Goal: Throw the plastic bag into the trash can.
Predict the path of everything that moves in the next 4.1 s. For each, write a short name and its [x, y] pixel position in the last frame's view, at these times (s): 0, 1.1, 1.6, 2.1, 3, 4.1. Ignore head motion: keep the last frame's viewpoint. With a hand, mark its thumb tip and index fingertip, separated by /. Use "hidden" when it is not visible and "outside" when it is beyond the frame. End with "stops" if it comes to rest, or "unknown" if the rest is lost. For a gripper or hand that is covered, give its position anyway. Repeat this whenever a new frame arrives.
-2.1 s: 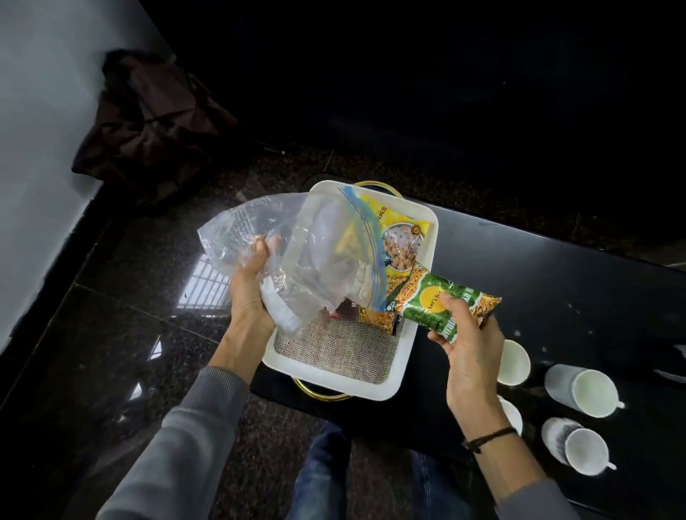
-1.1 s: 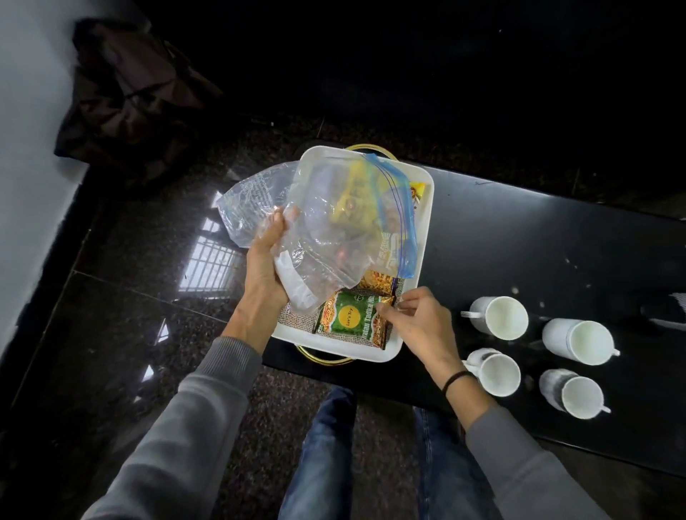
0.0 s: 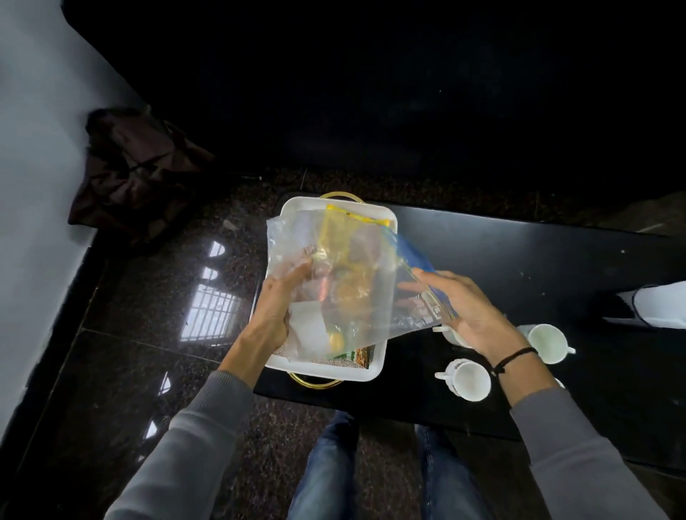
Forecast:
clear zip plastic bag: [348, 287] [482, 348] [677, 429] outside outside outside
left hand: [313, 265]/[320, 265] [479, 340]/[481, 271] [550, 334]/[543, 335] outside/[677, 380] outside outside
right hand: [412, 274]/[408, 275] [485, 315]/[477, 301] [530, 427]/[594, 276] outside outside outside

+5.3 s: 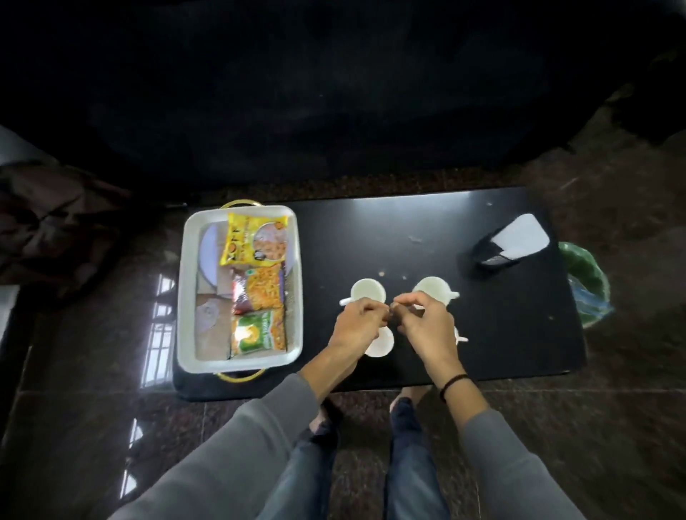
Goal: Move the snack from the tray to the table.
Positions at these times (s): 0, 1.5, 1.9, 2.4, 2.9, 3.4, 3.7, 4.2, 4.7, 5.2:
yellow Zoff soya chunks packet: [255, 240] [256, 235] [257, 219] [303, 246] [334, 236] [347, 235] [347, 230] [344, 232] stops
left hand: [382, 311]/[391, 311] [234, 234]/[229, 237] [223, 211]/[221, 213] [290, 241]/[294, 250] [330, 247]/[319, 240] [343, 247]/[331, 237] [344, 240]/[329, 232] [321, 244]/[322, 216] [324, 245]/[323, 218] [250, 285]/[234, 280]
right hand: [397, 308]/[394, 303] [268, 248]/[269, 244] [241, 243]/[262, 203] [290, 236]/[299, 246] [328, 224]/[332, 235] [350, 232]/[356, 228] [355, 220]/[359, 219] [359, 226]/[366, 219] [344, 232]/[347, 228] [262, 296]/[269, 272]

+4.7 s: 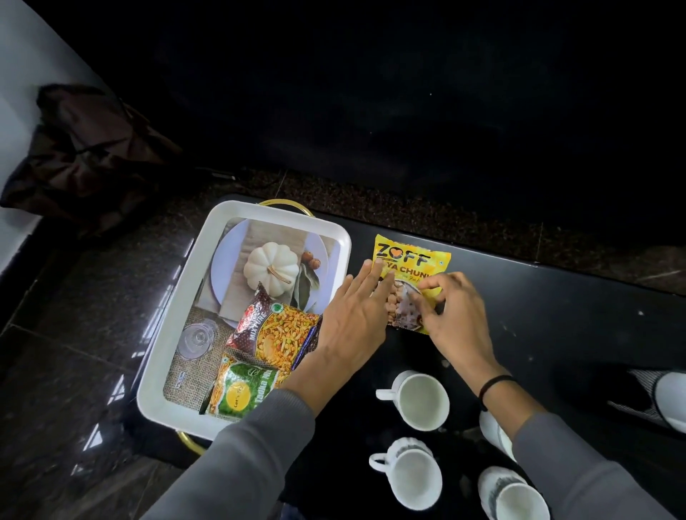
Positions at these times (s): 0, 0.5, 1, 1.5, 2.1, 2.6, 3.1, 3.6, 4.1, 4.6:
green snack packet: [244, 392] [244, 392] [244, 392] [244, 392] [244, 392] [244, 392] [244, 392] [244, 392] [242, 402] [236, 352]
brown Mixture snack packet: [274, 332] [279, 324] [273, 307] [338, 285] [482, 305] stops
left hand: [378, 299]/[388, 261] [260, 325]/[243, 308] [258, 298]/[250, 298] [325, 272]/[325, 273] [476, 299]/[458, 286] [463, 310]/[469, 274] [452, 309]/[463, 274] [305, 328]/[308, 296] [224, 374]/[211, 374] [227, 361]/[237, 338]
right hand: [413, 291]/[418, 287] [269, 350]/[291, 314] [256, 338]/[287, 282] [316, 271]/[325, 273] [492, 282]/[477, 297] [511, 293]/[506, 305] [505, 294]/[517, 293] [344, 311]/[352, 315] [227, 406]/[266, 369] [223, 384]/[256, 343]

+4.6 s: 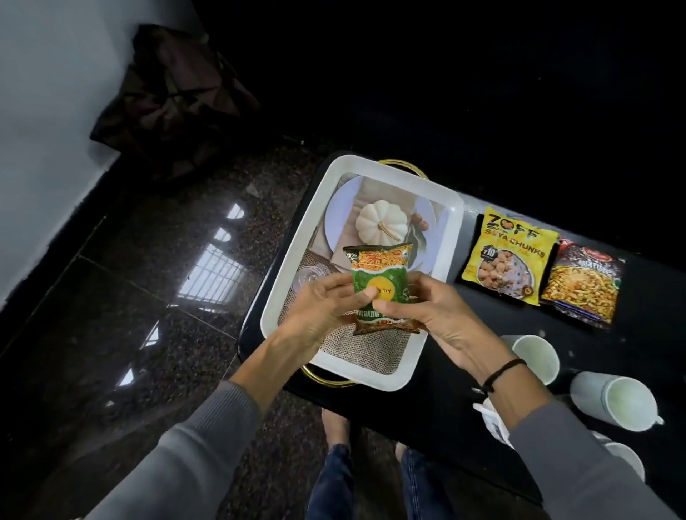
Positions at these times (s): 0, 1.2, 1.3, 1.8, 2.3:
green snack packet: [382, 288] [674, 309] [676, 309] [657, 305] [670, 305]
left hand: [375, 295]/[364, 281] [673, 312]/[656, 295] [679, 315]/[661, 299] [644, 325]/[632, 291] [644, 316]/[643, 287]
right hand: [377, 313]/[384, 286] outside/[657, 312] outside/[668, 309] [673, 310]/[677, 308] [660, 319]/[677, 307]

